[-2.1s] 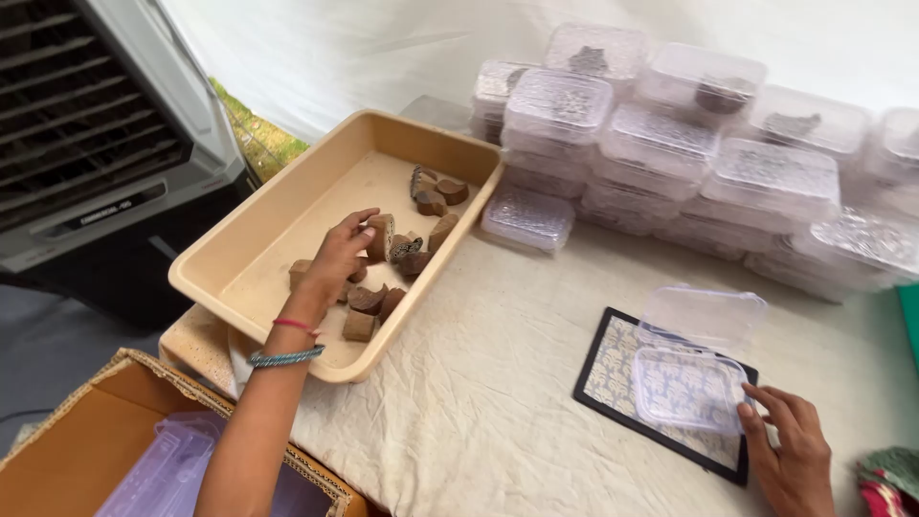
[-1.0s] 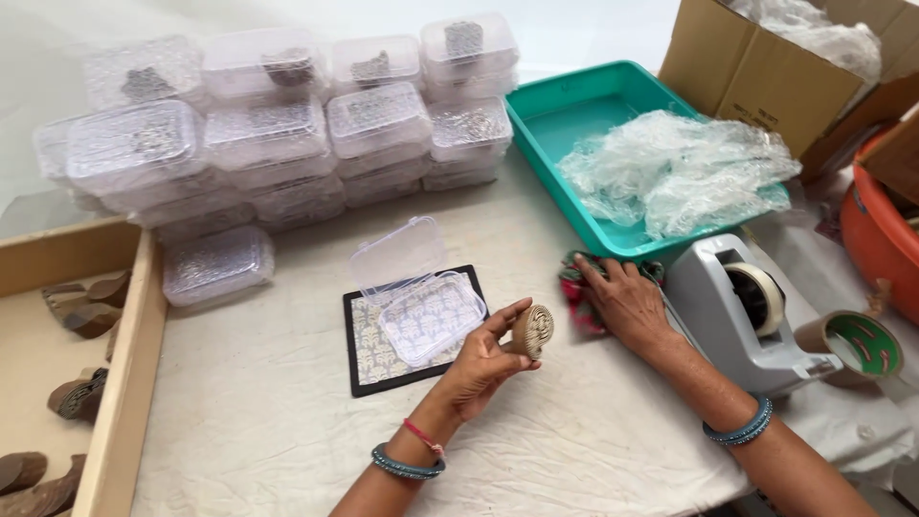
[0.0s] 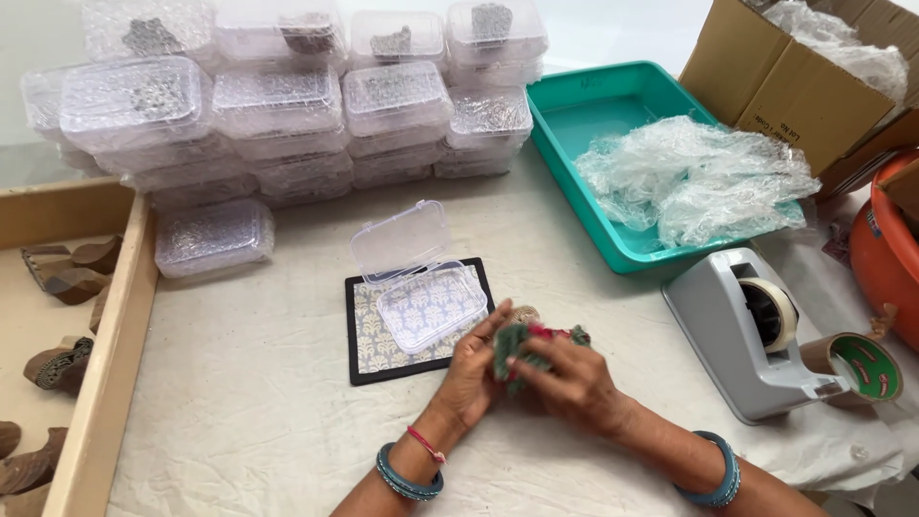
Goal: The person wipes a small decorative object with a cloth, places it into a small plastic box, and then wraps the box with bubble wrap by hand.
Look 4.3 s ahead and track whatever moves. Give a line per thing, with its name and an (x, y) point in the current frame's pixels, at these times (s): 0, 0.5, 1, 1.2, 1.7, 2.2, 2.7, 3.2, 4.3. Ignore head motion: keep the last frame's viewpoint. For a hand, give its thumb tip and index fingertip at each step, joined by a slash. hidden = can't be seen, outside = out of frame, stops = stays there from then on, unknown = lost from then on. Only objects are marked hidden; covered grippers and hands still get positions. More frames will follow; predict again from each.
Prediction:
carved paisley wooden block: (523, 322) (510, 340) (511, 344) (517, 355) (479, 318) (475, 325) (492, 334) (467, 319) (425, 361)
red and green patterned cloth: (528, 349) (536, 340) (542, 362) (546, 350) (538, 326) (523, 333) (572, 391) (512, 366) (481, 366)
left hand: (508, 335)/(515, 302) (498, 331)/(513, 319) (493, 323)/(516, 305) (499, 325)/(527, 311) (451, 299)/(481, 284) (476, 330)/(477, 316) (506, 356)/(491, 324) (442, 297)/(480, 293) (410, 340)/(426, 340)
right hand: (533, 365)/(512, 358) (532, 359)/(527, 308) (544, 351)/(529, 324) (546, 334)/(533, 306) (553, 322)/(538, 294) (534, 333)/(515, 306) (568, 374)/(530, 361) (517, 337)/(493, 314) (472, 402)/(451, 391)

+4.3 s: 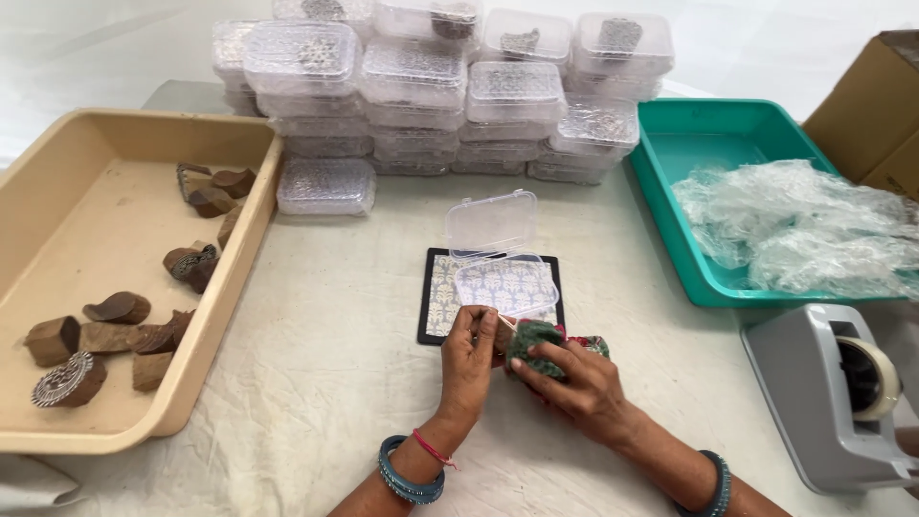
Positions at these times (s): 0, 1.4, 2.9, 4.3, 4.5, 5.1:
carved paisley wooden block: (500, 332) (507, 304) (491, 299) (511, 286) (494, 283) (495, 287)
red and green patterned cloth: (549, 350) (529, 337) (544, 381) (673, 306) stops
left hand: (492, 309)/(503, 314) (488, 314)/(492, 318) (484, 312)/(483, 280) (472, 328)/(468, 303) (480, 334)/(465, 302) (466, 323)/(458, 305)
right hand: (531, 383)/(517, 365) (545, 324)/(534, 295) (546, 348)/(530, 329) (507, 310)/(506, 269) (507, 306)/(505, 284) (533, 224)/(549, 195)

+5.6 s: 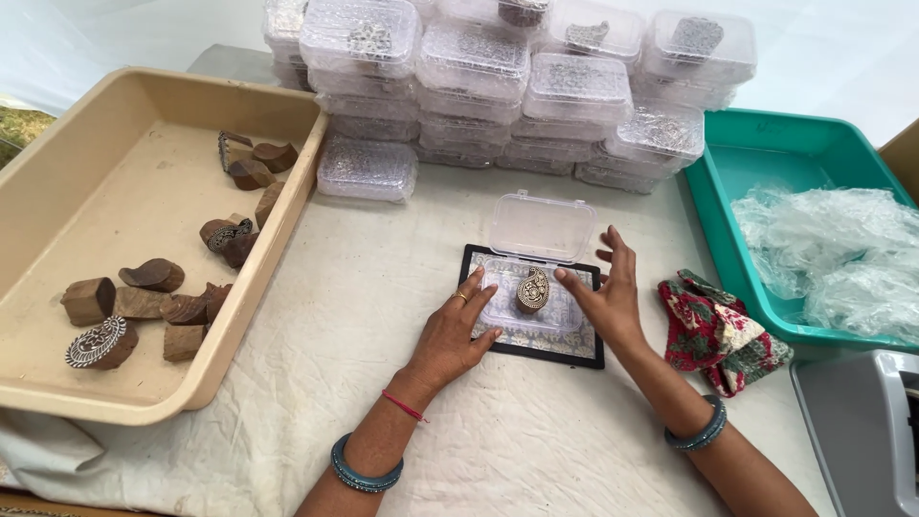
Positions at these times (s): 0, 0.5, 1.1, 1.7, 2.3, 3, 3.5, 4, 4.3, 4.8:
left hand: (499, 331)/(492, 284) (494, 329)/(496, 292) (492, 326)/(485, 265) (487, 305)/(497, 284) (498, 330)/(494, 285) (498, 332)/(491, 289) (488, 328)/(492, 285) (496, 328)/(497, 286) (503, 326)/(495, 286) (513, 343)/(487, 247)
right hand: (556, 274)/(613, 227) (526, 299)/(534, 282) (623, 211)/(595, 205) (553, 320)/(555, 306) (544, 336)/(557, 273) (546, 344)/(555, 276) (545, 341)/(559, 264) (549, 342)/(565, 270) (549, 339)/(566, 273) (556, 337)/(576, 274)

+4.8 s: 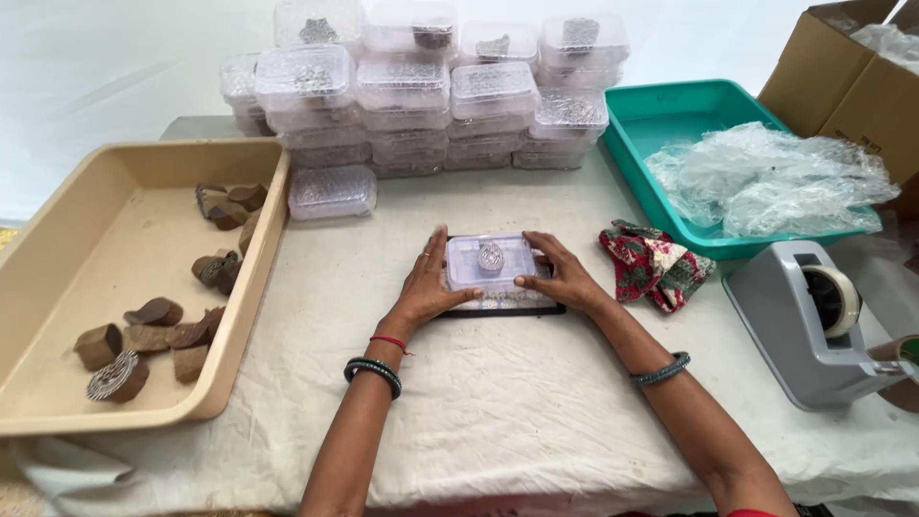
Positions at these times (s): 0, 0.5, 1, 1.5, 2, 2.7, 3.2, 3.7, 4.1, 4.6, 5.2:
red and green patterned cloth: (655, 266) (655, 266) (641, 260) (510, 243) (501, 237) (543, 276) (500, 250) (529, 243) (534, 247) (500, 271) (549, 273)
small clear hinged plastic box: (490, 264) (487, 271) (489, 272) (474, 276) (481, 274) (486, 273) (491, 278) (492, 276) (486, 269) (472, 275) (488, 271)
left hand: (483, 299)/(445, 227) (481, 314)/(447, 243) (481, 316)/(445, 236) (475, 313)/(432, 238) (473, 313)/(430, 232) (477, 316)/(435, 231) (476, 317)/(440, 232) (475, 315)/(442, 231) (474, 305)/(438, 224) (470, 310)/(431, 229) (481, 311)/(447, 240)
right hand: (515, 284)/(522, 233) (511, 292)/(516, 244) (624, 285)/(634, 256) (492, 261)/(486, 247) (505, 257)/(498, 243) (547, 286)/(545, 267) (506, 251)/(499, 240) (528, 239)/(522, 231) (545, 251)/(534, 236) (503, 316)/(481, 302) (541, 268)/(539, 252)

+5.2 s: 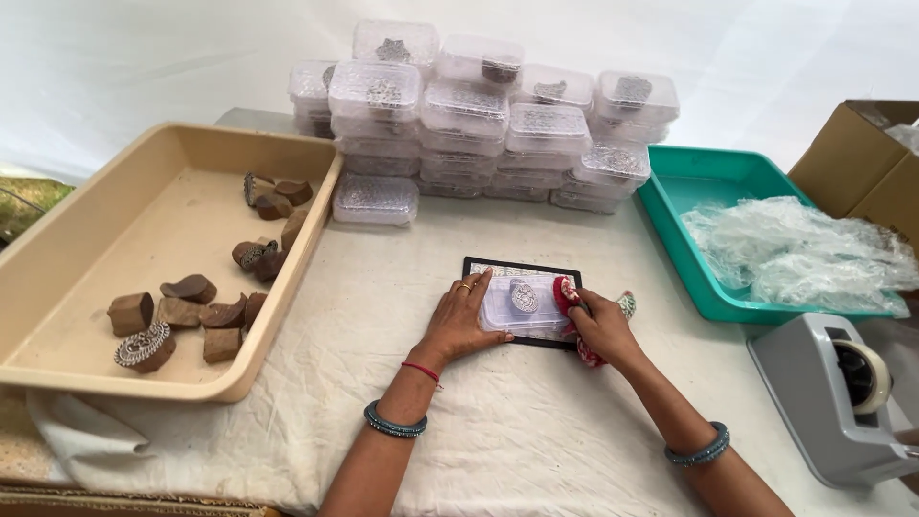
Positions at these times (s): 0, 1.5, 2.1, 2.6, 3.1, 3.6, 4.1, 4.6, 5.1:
red and green patterned cloth: (582, 314) (506, 300) (644, 310) (650, 321) (667, 334) stops
small clear hinged plastic box: (526, 304) (519, 323) (526, 309) stops
bunch of bubble wrap: (797, 254) (797, 254) (797, 254) (797, 254) (797, 254) (787, 232) (791, 220) (785, 235) (813, 246)
left hand: (512, 343)/(488, 268) (483, 284)/(472, 256) (518, 339)/(499, 270) (513, 348)/(500, 283) (513, 348)/(498, 283) stops
right hand: (575, 309)/(574, 292) (505, 322)/(487, 306) (634, 337)/(638, 304) (639, 330)/(646, 307) (795, 233)/(808, 215) (809, 223)/(816, 223) (841, 210)/(837, 200) (775, 271)/(775, 269) (688, 238)/(692, 213)

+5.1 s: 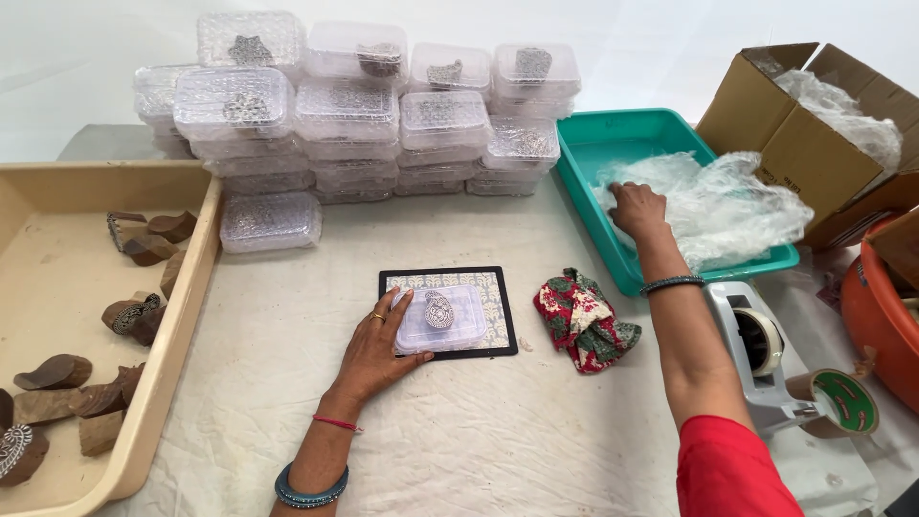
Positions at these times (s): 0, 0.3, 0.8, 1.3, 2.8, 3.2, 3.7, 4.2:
bubble wrap sheet: (639, 184) (637, 152) (643, 220) (586, 249) (449, 379) (452, 353) (469, 364) (453, 365)
left hand: (434, 361)/(410, 292) (435, 363)/(410, 290) (607, 293)/(547, 217) (550, 277)/(562, 259) (392, 424)/(421, 406) (385, 360)/(344, 325) (380, 367)/(354, 331) (333, 363)/(339, 335)
right hand: (610, 209)/(612, 183) (671, 144)/(683, 138) (660, 228)/(657, 210) (626, 301)/(626, 242) (453, 346)/(437, 301) (504, 298)/(495, 296) (425, 413)/(402, 344) (463, 257)/(469, 271)

